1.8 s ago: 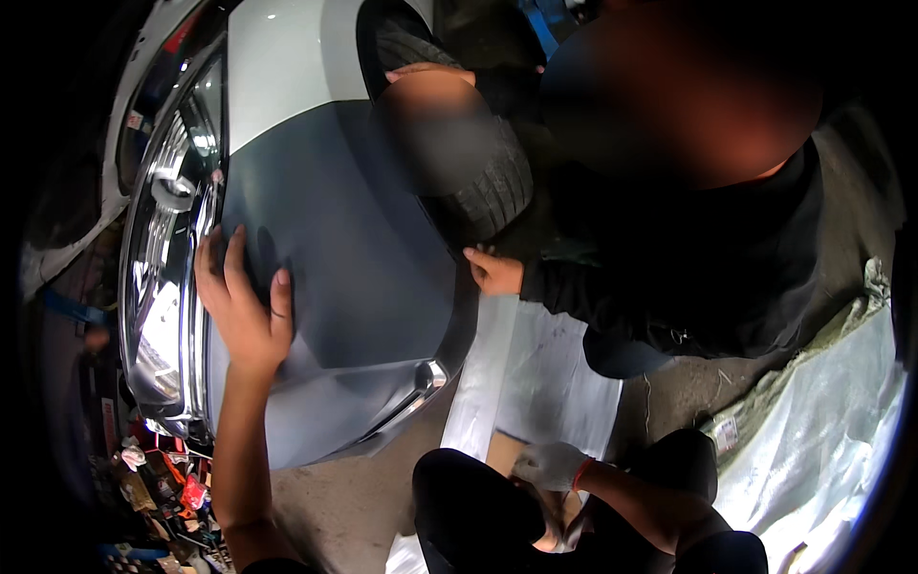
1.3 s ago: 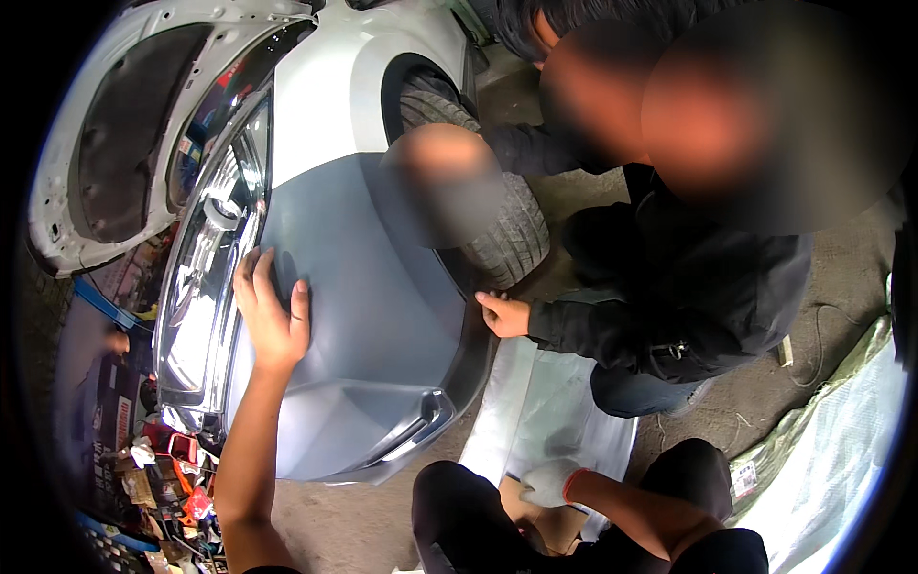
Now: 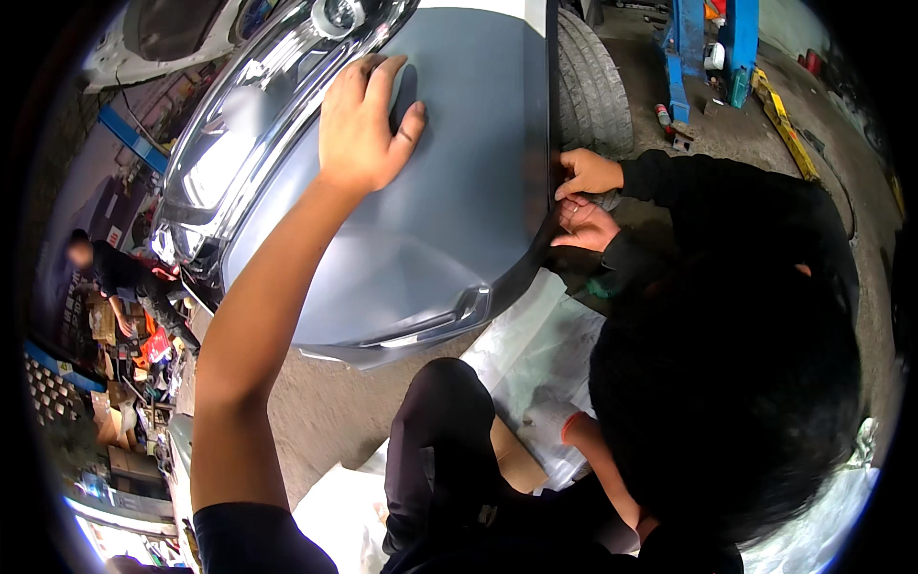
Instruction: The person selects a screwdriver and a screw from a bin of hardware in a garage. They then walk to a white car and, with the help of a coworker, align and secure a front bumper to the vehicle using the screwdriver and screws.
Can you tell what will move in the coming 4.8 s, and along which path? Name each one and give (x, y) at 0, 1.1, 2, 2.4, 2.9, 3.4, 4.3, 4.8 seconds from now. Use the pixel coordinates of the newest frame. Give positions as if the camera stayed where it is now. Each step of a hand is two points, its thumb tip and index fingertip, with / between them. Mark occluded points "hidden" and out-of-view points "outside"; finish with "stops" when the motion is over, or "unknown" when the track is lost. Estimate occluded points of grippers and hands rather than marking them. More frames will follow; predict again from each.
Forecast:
left hand: (417, 104)/(404, 58) (418, 103)/(403, 58) (400, 100)/(393, 57) stops

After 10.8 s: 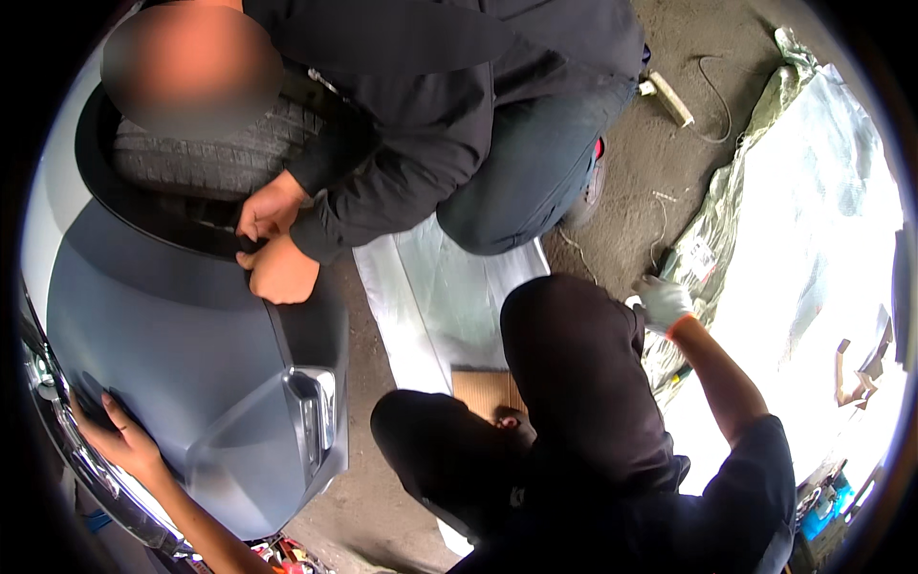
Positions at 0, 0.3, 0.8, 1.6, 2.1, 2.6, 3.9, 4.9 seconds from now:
black-handled screwdriver: (661, 268) (663, 266) (665, 262) (674, 263) (605, 298) (548, 350) (454, 335) (431, 325)
left hand: (97, 394)/(68, 390) (99, 400)/(73, 390) (105, 396)/(75, 384) (106, 377)/(77, 360) (218, 265)/(214, 226) (150, 226)/(141, 198) (218, 261)/(218, 231) (214, 253)/(204, 212)
right hand: (640, 301)/(640, 288) (645, 277)/(649, 265) (681, 262)/(680, 256) (708, 284)/(705, 270) (649, 289)/(646, 281) (589, 336)/(598, 328) (472, 334)/(479, 329) (465, 330)/(463, 312)

